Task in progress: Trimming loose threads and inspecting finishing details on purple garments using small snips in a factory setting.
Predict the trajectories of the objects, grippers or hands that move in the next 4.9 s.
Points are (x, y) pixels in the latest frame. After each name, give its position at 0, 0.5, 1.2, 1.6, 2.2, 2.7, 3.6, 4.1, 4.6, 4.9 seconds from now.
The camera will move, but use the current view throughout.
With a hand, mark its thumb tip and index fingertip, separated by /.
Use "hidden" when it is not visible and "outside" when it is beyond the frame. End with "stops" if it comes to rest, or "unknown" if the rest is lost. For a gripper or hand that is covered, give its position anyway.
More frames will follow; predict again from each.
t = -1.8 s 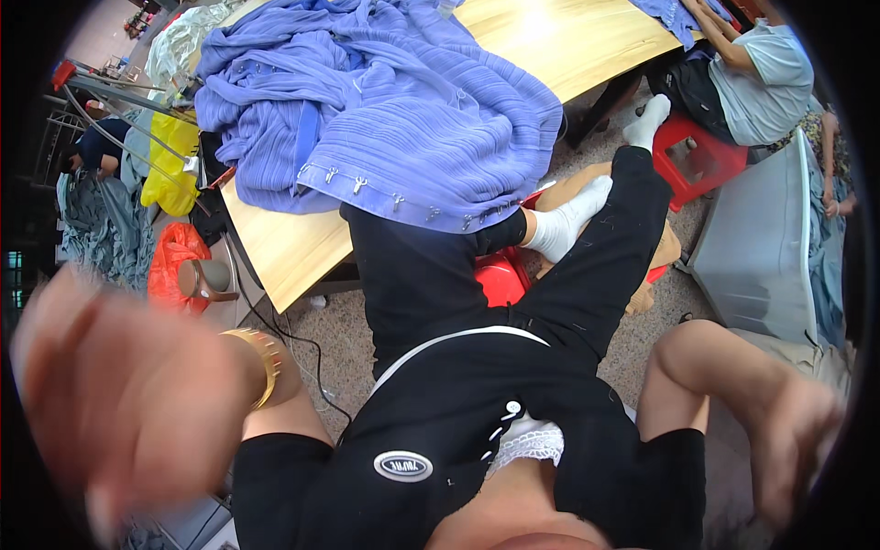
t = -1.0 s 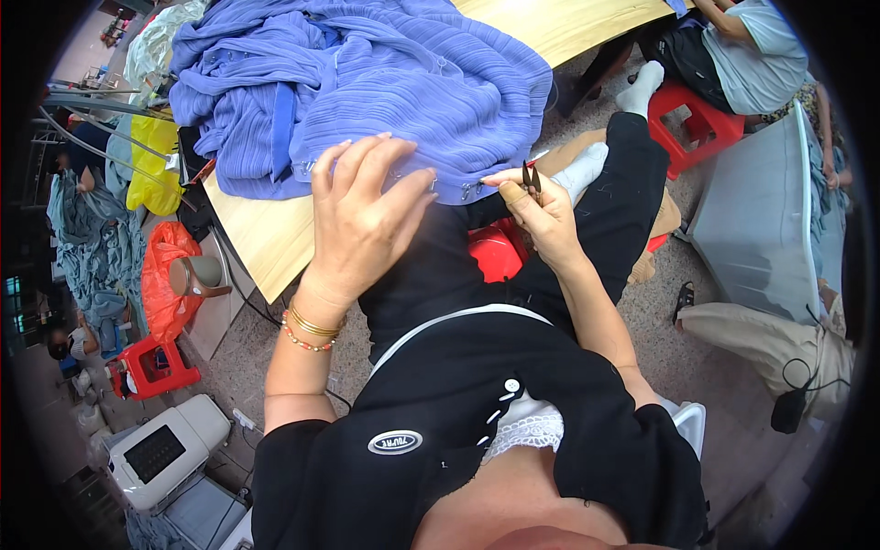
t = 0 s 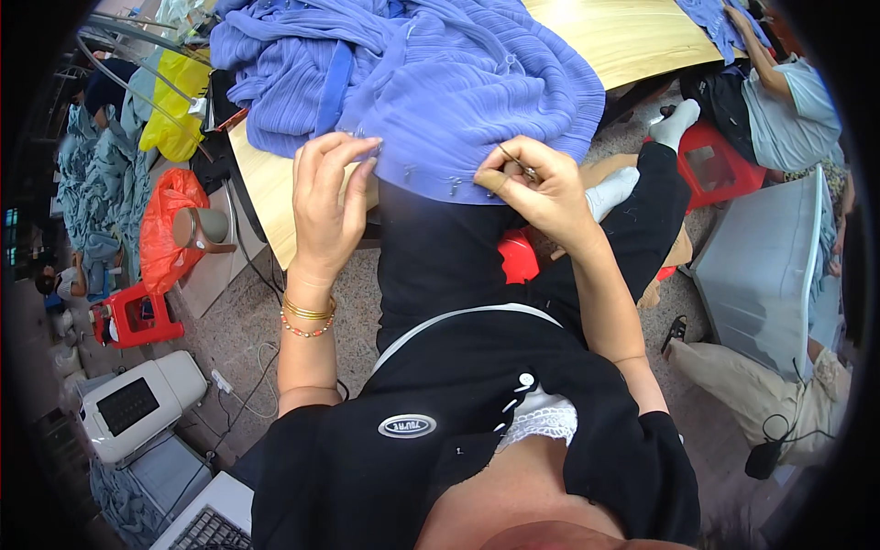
purple pleated garment with metal hooks: (413, 82) (414, 86) (413, 83) (412, 84) (401, 82) (394, 79) (408, 84) (421, 91) (423, 93) (414, 86)
small metal thread snips: (523, 166) (529, 163) (498, 171) (487, 167) (489, 152) (455, 147) (451, 154) (525, 113) (541, 106) (525, 91)
left hand: (367, 164)/(371, 144) (421, 178)/(432, 157) (432, 157)/(426, 149) (438, 152)/(433, 144) (405, 138)/(410, 138) (405, 131)/(416, 132) (401, 126)/(412, 126) (354, 124)/(363, 116) (353, 132)/(354, 130) (298, 148)/(300, 151)
right hand: (481, 180)/(486, 170) (487, 177)/(491, 170) (489, 187)/(475, 145) (489, 180)/(465, 147) (488, 171)/(465, 134) (461, 160)/(436, 125) (452, 167)/(434, 143) (487, 130)/(476, 99) (514, 108)/(509, 96) (449, 28)/(452, 30)

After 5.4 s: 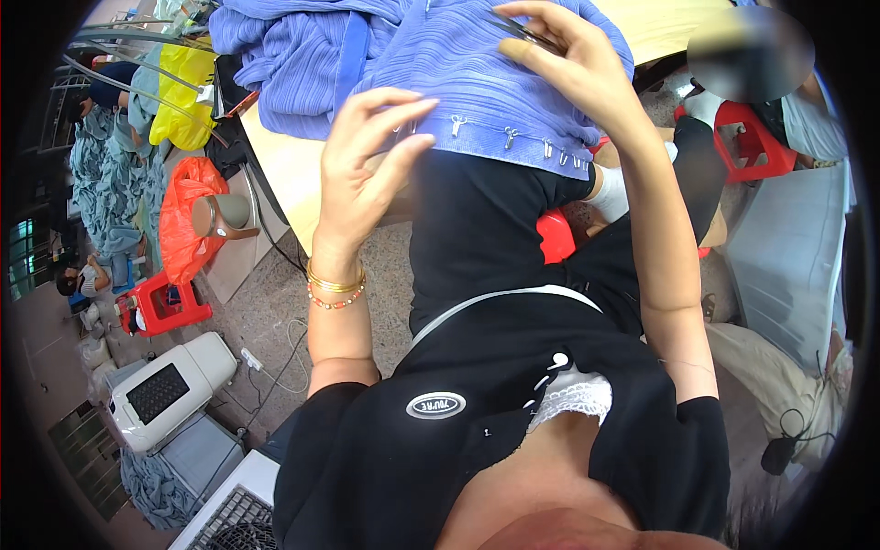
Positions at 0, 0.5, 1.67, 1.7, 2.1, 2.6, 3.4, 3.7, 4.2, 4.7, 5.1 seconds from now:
purple pleated garment with metal hooks: (429, 48) (418, 52) (403, 48) (401, 49) (389, 51) (421, 52) (439, 51) (434, 53) (430, 54) (443, 56) (448, 53)
small metal thread snips: (531, 34) (514, 106) (498, 94) (496, 93) (459, 87) (540, 47) (535, 110) (515, 112) (500, 112) (587, 119) (567, 132)
left hand: (426, 142)/(429, 106) (431, 117)/(434, 107) (404, 93)/(406, 90) (398, 92)/(401, 89) (393, 89)/(401, 85) (418, 126)/(408, 130) (453, 106)/(457, 106) (448, 101)/(455, 101) (443, 99)/(451, 97) (482, 139)/(490, 115) (488, 122)/(486, 111)
right hand: (503, 44)/(499, 22) (515, 129)/(496, 90) (510, 113)/(489, 86) (510, 109)/(489, 82) (475, 99)/(444, 73) (532, 67)/(515, 38) (538, 132)/(520, 95) (528, 129)/(509, 96) (512, 120)/(494, 96) (573, 133)/(562, 98) (562, 151)/(549, 112)

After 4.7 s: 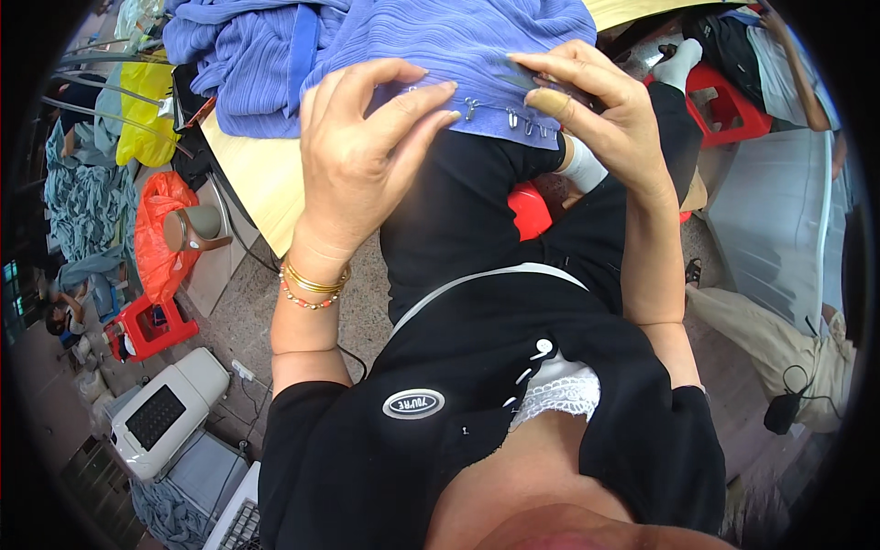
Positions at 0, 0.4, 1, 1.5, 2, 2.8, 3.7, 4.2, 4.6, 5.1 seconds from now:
purple pleated garment with metal hooks: (388, 36) (392, 32) (399, 33) (399, 33) (399, 31) (406, 31) (419, 28) (407, 38) (385, 48) (380, 52)
small metal thread snips: (547, 84) (527, 99) (538, 82) (546, 97) (508, 103) (574, 95) (534, 115) (560, 97) (565, 100) (552, 105)
left hand: (438, 116)/(442, 89) (442, 98)/(438, 86) (305, 83)/(338, 86) (467, 109)/(464, 92) (462, 91)/(457, 83) (486, 117)/(479, 95) (499, 95)/(487, 87) (346, 59)/(360, 66) (334, 79)/(329, 87) (405, 119)/(412, 90)
right hand: (534, 100)/(519, 65) (524, 119)/(506, 80) (525, 99)/(513, 64) (540, 114)/(529, 77) (506, 122)/(491, 84) (557, 111)/(554, 74) (532, 129)/(519, 98) (551, 113)/(545, 80) (553, 120)/(545, 83) (538, 127)/(531, 88)

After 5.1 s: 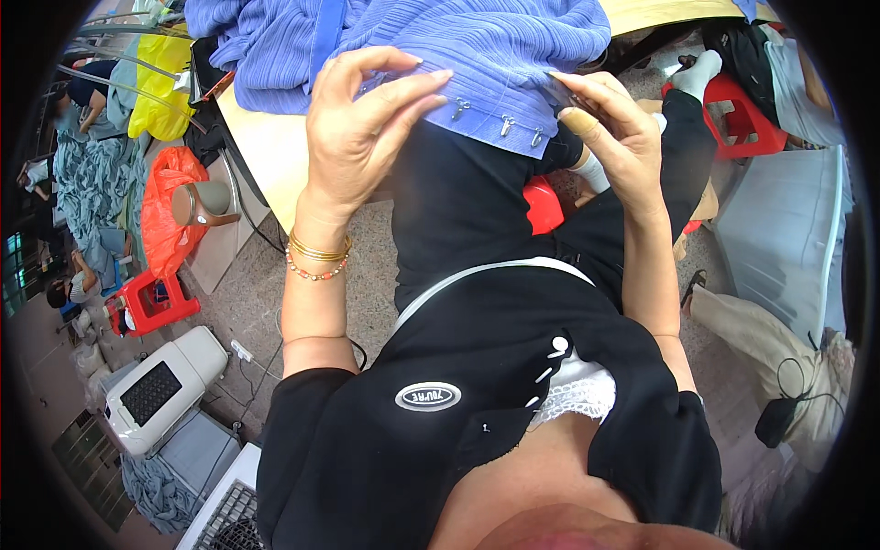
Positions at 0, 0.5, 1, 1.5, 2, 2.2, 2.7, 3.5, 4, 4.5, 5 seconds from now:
small metal thread snips: (575, 99) (503, 103) (487, 106) (476, 106) (585, 93) (570, 106) (569, 113) (538, 128) (524, 127) (601, 117) (593, 140)
left hand: (429, 101)/(439, 72) (431, 103)/(420, 94) (426, 109)/(423, 100) (428, 98)/(425, 89) (476, 137)/(472, 101) (475, 131)/(484, 103) (473, 147)/(464, 131) (495, 126)/(487, 121) (485, 126)/(477, 119) (519, 174)/(515, 157) (516, 136)/(527, 127)
right hand: (560, 119)/(555, 81) (515, 121)/(494, 81) (504, 122)/(478, 87) (497, 116)/(476, 91) (560, 103)/(556, 67) (556, 124)/(550, 86) (556, 131)/(550, 93) (538, 147)/(531, 106) (533, 144)/(523, 116) (590, 130)/(588, 97) (577, 152)/(577, 120)

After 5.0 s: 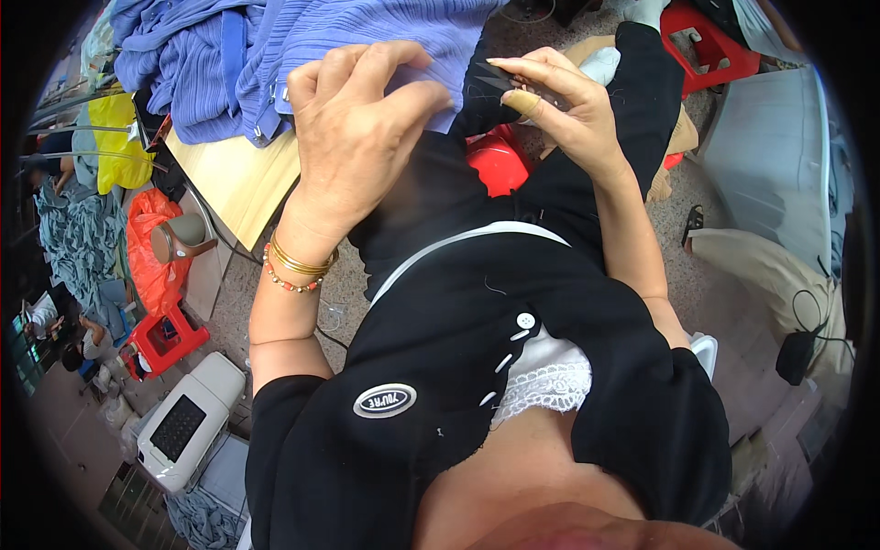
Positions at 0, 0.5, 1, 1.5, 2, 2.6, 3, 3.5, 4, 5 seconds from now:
purple pleated garment with metal hooks: (316, 36) (316, 36) (316, 36) (316, 36) (304, 35) (222, 20) (288, 25) (328, 34) (322, 39) (313, 34)
small metal thread snips: (520, 85) (507, 97) (465, 124) (529, 88) (486, 84) (539, 85) (532, 90) (520, 99) (556, 87) (520, 98)
left hand: (426, 102)/(435, 90) (407, 151)/(403, 157) (399, 137)/(401, 122) (399, 129)/(401, 117) (420, 159)/(422, 146) (435, 109)/(461, 92) (415, 94)/(420, 78) (422, 104)/(431, 81) (416, 106)/(431, 86) (420, 98)/(429, 75)
right hand: (506, 102)/(495, 68) (481, 117)/(476, 81) (475, 98)/(435, 93) (499, 94)/(492, 87) (446, 104)/(456, 95) (499, 103)/(507, 103) (505, 55)/(509, 56) (472, 106)/(457, 75) (507, 92)/(511, 62) (490, 106)/(475, 70)

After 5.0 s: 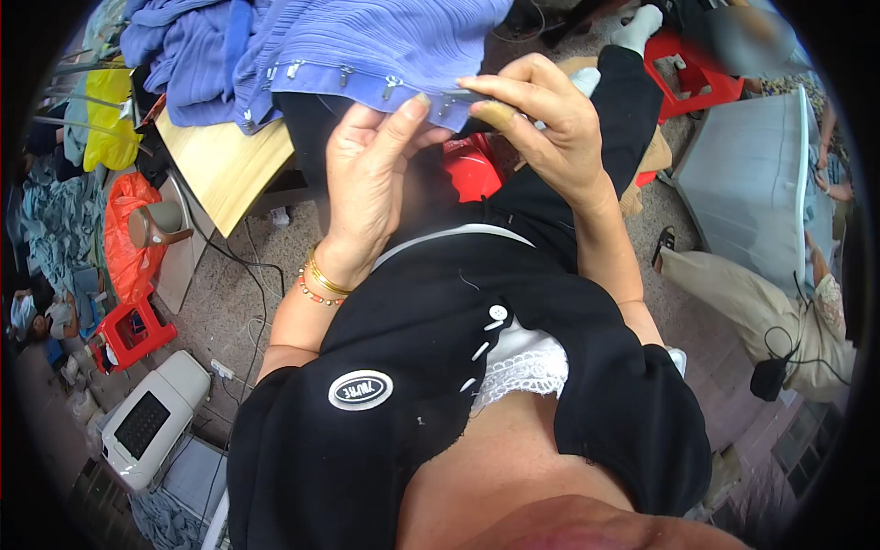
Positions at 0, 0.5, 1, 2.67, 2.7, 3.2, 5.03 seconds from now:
purple pleated garment with metal hooks: (325, 30) (225, 18) (210, 29) (231, 0) outside outside (317, 9)
small metal thread snips: (506, 110) (522, 128) (514, 124) (489, 130) (495, 127) (456, 125) (505, 41)
left hand: (415, 102)/(425, 82) (445, 113)/(459, 97) (445, 107)/(462, 91) (425, 95)/(445, 90) (419, 94)/(438, 91) (368, 91)/(389, 80) unknown
right hand: (477, 116)/(468, 82) (477, 154)/(479, 75) (476, 131)/(465, 79) (486, 123)/(458, 76) (489, 122)/(452, 78) (460, 117)/(451, 84) (490, 65)/(500, 11)

